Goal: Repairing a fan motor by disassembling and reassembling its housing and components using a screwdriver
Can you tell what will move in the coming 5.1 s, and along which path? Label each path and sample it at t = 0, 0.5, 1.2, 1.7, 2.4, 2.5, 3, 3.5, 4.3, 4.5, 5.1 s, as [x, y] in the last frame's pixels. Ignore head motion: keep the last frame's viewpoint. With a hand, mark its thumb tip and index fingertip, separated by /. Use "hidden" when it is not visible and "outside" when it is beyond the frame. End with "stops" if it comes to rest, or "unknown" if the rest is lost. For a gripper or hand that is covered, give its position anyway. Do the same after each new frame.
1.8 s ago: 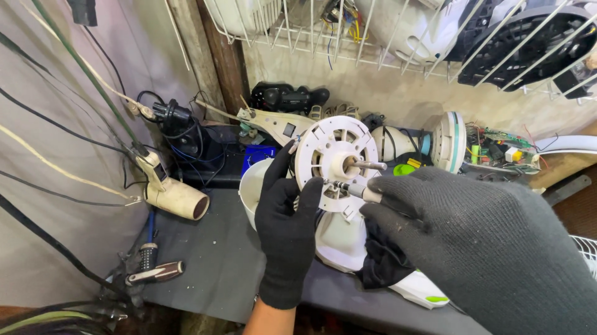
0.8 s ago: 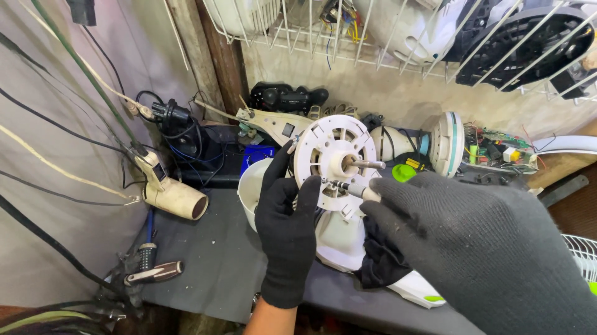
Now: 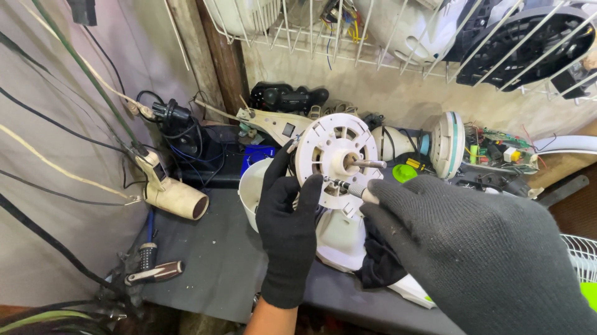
grey and black precision screwdriver: [364, 194] [364, 192] [362, 193] [361, 189] [375, 197] [366, 192] [368, 191] [375, 193] [377, 192] [375, 195] [361, 187]
right hand: [374, 202]/[383, 192] [373, 206]/[378, 188] [380, 207]/[387, 197] [374, 203]/[396, 206] [374, 207]/[382, 191] [368, 200]/[390, 200] [367, 199]/[404, 212] [361, 210]/[377, 175] [358, 198]/[391, 203] [380, 207]/[394, 188] [369, 189]/[379, 201]

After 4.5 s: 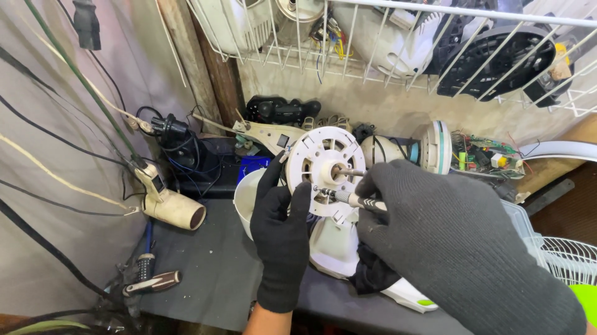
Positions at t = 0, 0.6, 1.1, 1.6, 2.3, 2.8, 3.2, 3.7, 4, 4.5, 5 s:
grey and black precision screwdriver: [359, 201] [346, 195] [364, 200] [361, 201] [342, 195] [356, 199] [359, 201] [361, 202] [363, 203] [360, 201] [357, 201]
left hand: [304, 187]/[301, 210] [303, 186]/[296, 215] [305, 186]/[298, 216] [305, 186]/[302, 211] [305, 187]/[299, 213] [305, 185]/[297, 215] [305, 184]/[295, 214] [306, 185]/[288, 222] [311, 188]/[295, 191] [275, 182]/[259, 187] [307, 189]/[294, 226]
right hand: [364, 213]/[377, 194] [353, 196]/[364, 207] [347, 212]/[365, 189] [373, 215]/[376, 198] [353, 195]/[354, 186] [349, 208]/[357, 192] [348, 217]/[357, 184] [355, 211]/[363, 189] [358, 209]/[374, 204] [359, 207]/[369, 203] [368, 215]/[378, 206]

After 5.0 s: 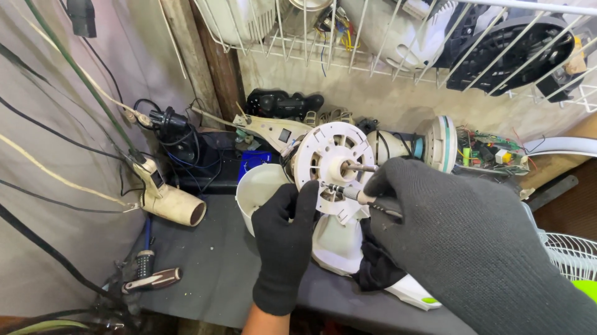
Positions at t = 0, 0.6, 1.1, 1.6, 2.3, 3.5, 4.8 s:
grey and black precision screwdriver: [365, 198] [354, 192] [364, 197] [365, 195] [365, 194] [371, 204] [387, 176]
left hand: [312, 186]/[298, 223] [311, 185]/[295, 222] [314, 185]/[307, 210] [312, 184]/[307, 216] [313, 183]/[300, 220] [311, 185]/[306, 217] [306, 185]/[305, 175]
right hand: [376, 212]/[386, 203] [361, 203]/[376, 196] [373, 214]/[374, 186] [363, 209]/[381, 184] [354, 200]/[375, 180] [367, 207]/[373, 209] [364, 193]/[370, 194]

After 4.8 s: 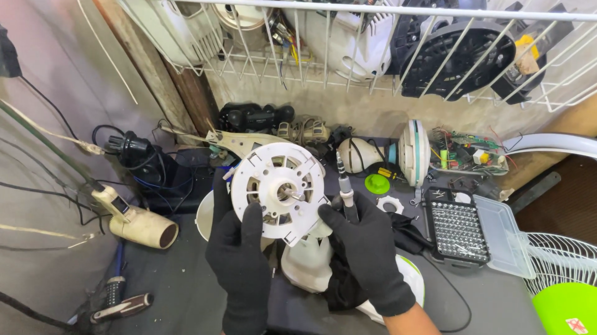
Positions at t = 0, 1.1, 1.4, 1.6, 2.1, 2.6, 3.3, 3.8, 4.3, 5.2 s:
grey and black precision screwdriver: [346, 191] [347, 185] [349, 185] [351, 184] [357, 224] [305, 220] [305, 214] [309, 214] [309, 218] [308, 221]
left hand: [253, 209]/[256, 197] [254, 212]/[243, 190] [259, 216]/[257, 196] [262, 212]/[270, 212] [260, 214]/[267, 206] [260, 213]/[264, 199] [261, 215]/[264, 196] [263, 214]/[267, 198] [261, 215]/[270, 203] [262, 214]/[263, 196]
right hand: [324, 210]/[331, 210] [324, 202]/[327, 202] [325, 200]/[330, 200] [333, 195]/[339, 188] [358, 237]/[367, 214] [323, 231]/[313, 215] [306, 228]/[330, 216] [305, 225]/[340, 224] [301, 233]/[327, 221] [298, 244]/[318, 212]

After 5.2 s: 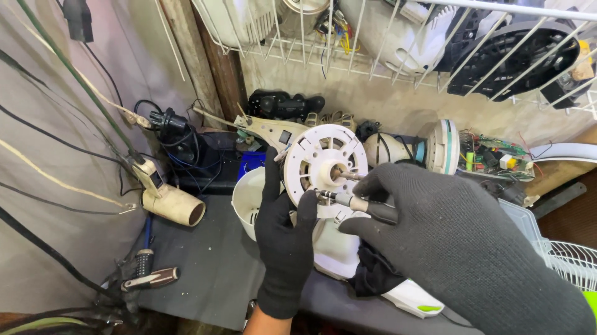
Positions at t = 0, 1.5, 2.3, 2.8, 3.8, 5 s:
grey and black precision screwdriver: [357, 204] [410, 215] [371, 224] [348, 200] [386, 229] [425, 232]
left hand: [309, 195]/[308, 177] [295, 195]/[292, 224] [298, 200]/[307, 198] [300, 198]/[301, 225] [281, 197]/[294, 202] [432, 256]/[431, 249]
right hand: [348, 224]/[366, 196] [414, 225]/[414, 213] [372, 238]/[374, 216] [370, 231]/[348, 201] [386, 243]/[383, 215] [430, 259]/[429, 221]

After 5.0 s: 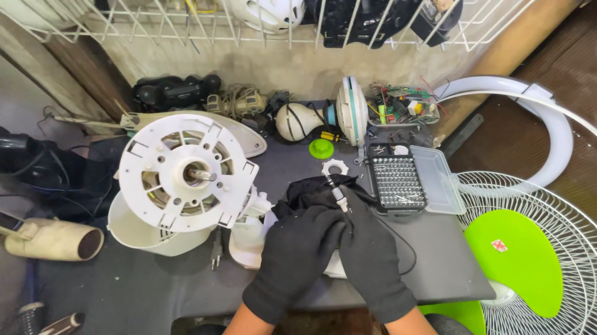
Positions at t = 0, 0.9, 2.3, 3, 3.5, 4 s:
grey and black precision screwdriver: [340, 199] [387, 192] [382, 186] [399, 183] [392, 190] [403, 190]
left hand: [341, 226]/[341, 218] [352, 212]/[344, 201] [335, 195]/[326, 196] [328, 195]/[333, 189] [345, 195]/[342, 182] [334, 200]/[343, 192]
right hand: [348, 225]/[342, 187] [389, 206]/[386, 187] [379, 194]/[381, 181] [391, 184]/[393, 178] [397, 189]/[391, 185] [407, 187]/[405, 180]

